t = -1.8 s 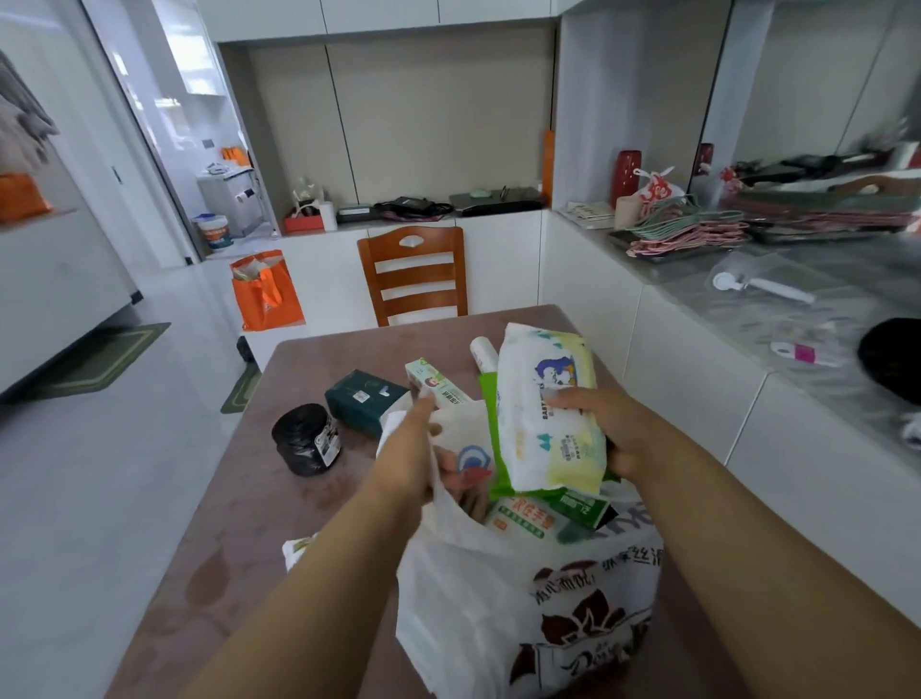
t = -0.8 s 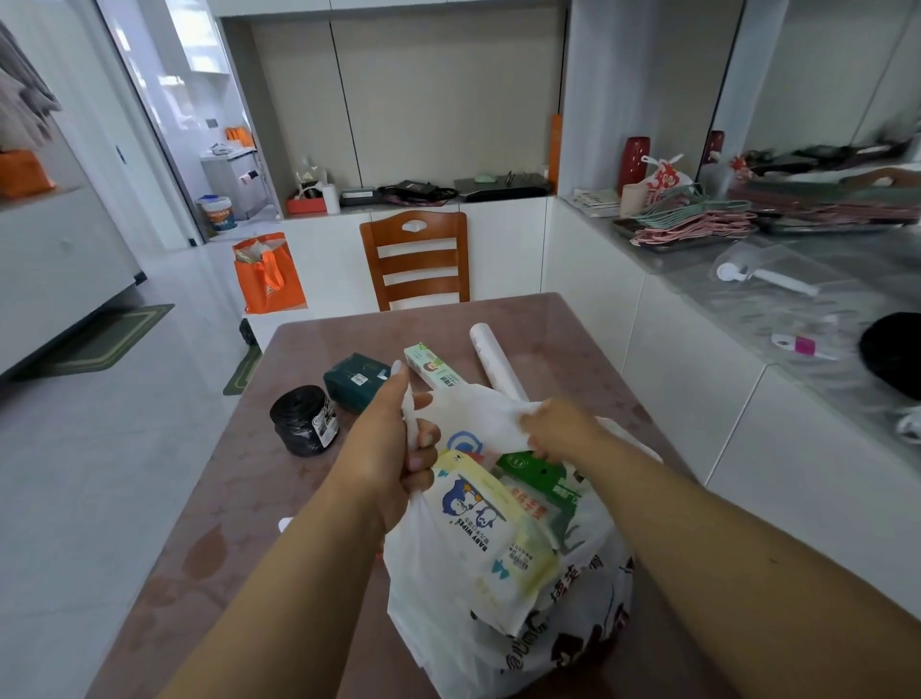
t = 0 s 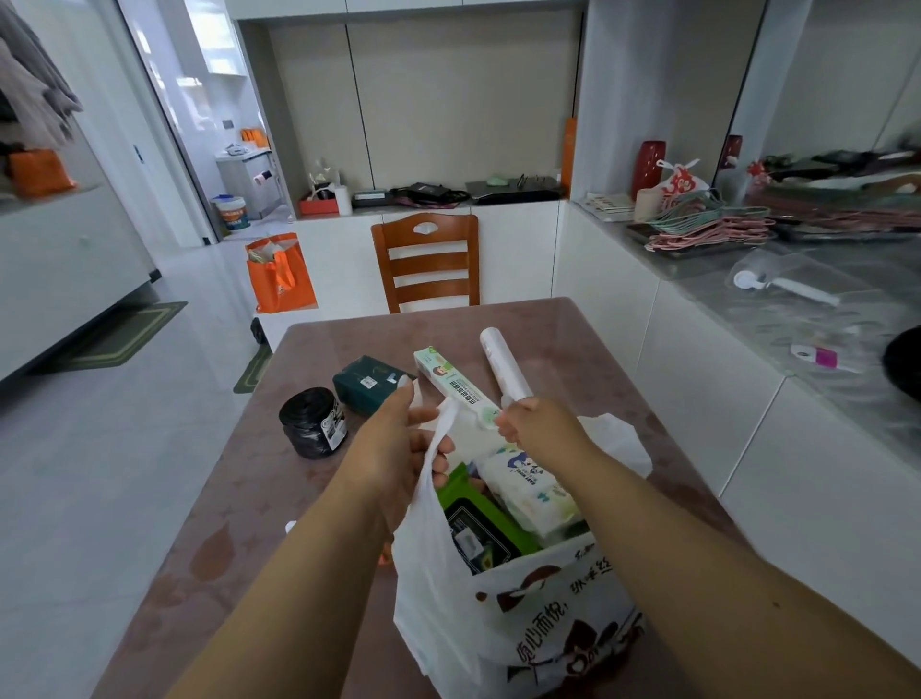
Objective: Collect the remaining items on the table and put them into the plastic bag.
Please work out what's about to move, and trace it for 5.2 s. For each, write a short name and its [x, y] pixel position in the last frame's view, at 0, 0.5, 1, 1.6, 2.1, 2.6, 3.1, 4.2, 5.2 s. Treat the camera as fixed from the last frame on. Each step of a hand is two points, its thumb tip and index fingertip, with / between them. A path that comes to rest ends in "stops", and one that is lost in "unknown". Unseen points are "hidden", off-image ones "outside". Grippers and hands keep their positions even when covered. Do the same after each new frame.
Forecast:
white Dove plastic bag: [511, 576] [510, 577] [510, 577] [510, 577] [517, 577] [518, 563] [516, 543] [465, 471] [465, 471]
white packet with colorful print: [298, 533] [298, 533] [339, 523] [495, 332] [521, 459] [449, 488] stops
black garbage bag roll: [314, 422] [314, 422] [314, 422] [314, 422] [314, 422] [314, 422] [314, 422] [314, 422] [324, 346]
left hand: [413, 383]/[452, 419] [362, 489]/[352, 475] [367, 518]/[352, 510] [476, 299]/[480, 326] [443, 362]/[464, 395] [422, 347]/[444, 394] [421, 328]/[449, 366] [286, 303]/[324, 338] [340, 336]/[309, 331]
right hand: [504, 400]/[493, 428] [469, 353]/[453, 381] [465, 378]/[456, 391] [490, 336]/[497, 335] [513, 441]/[523, 456] [588, 481]/[595, 475] [551, 297]/[514, 340] [467, 222]/[470, 257] [467, 294]/[442, 337]

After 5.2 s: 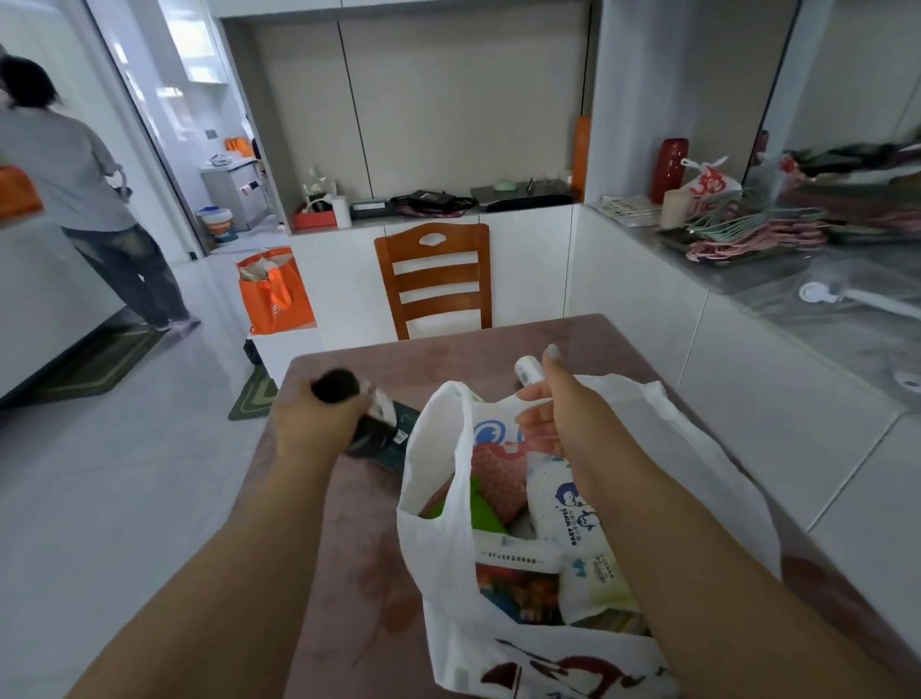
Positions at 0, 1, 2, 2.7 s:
white Dove plastic bag: [561, 576] [575, 606] [545, 527] [500, 514]
black garbage bag roll: [354, 412] [607, 415] [476, 461] [476, 461]
left hand: [371, 395]/[330, 386] [552, 574]/[534, 530] [321, 405]/[385, 393] [303, 410]/[375, 395]
right hand: [547, 346]/[513, 400] [572, 362]/[608, 345] [420, 380]/[435, 391] [414, 452]/[412, 408]

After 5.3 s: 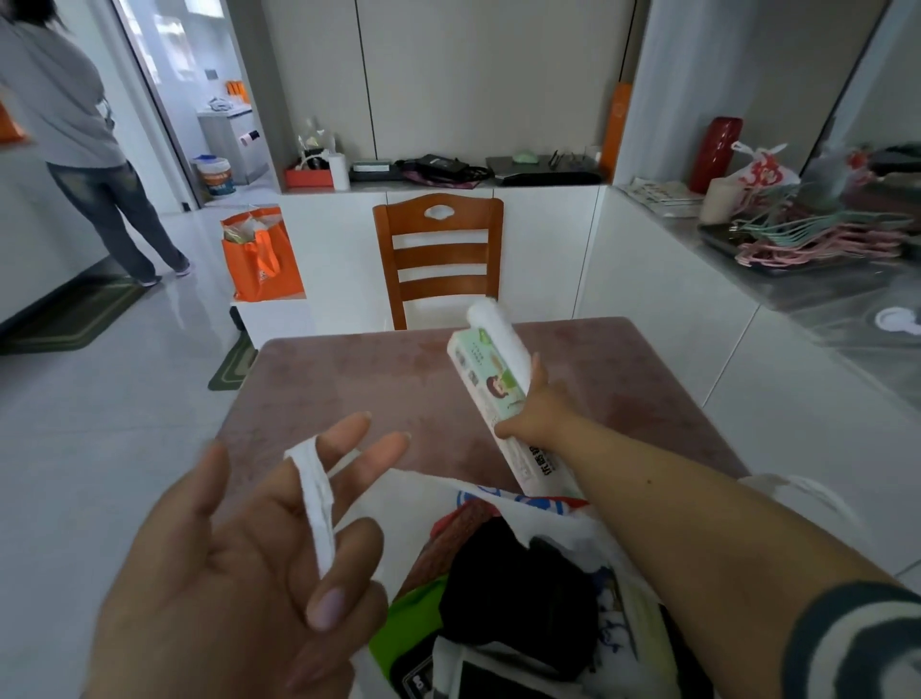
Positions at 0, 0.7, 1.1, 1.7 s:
white Dove plastic bag: [532, 605] outside outside outside
long white and green box: [507, 411] [757, 331] [581, 683] outside
white plastic roll: [507, 346] outside [550, 541] [626, 669]
left hand: [232, 403]/[393, 418] [260, 408]/[411, 449] [141, 407]/[353, 447] [306, 394]/[384, 465]
right hand: [490, 434]/[534, 347] [643, 420]/[804, 125] outside/[589, 517] [852, 496]/[821, 419]

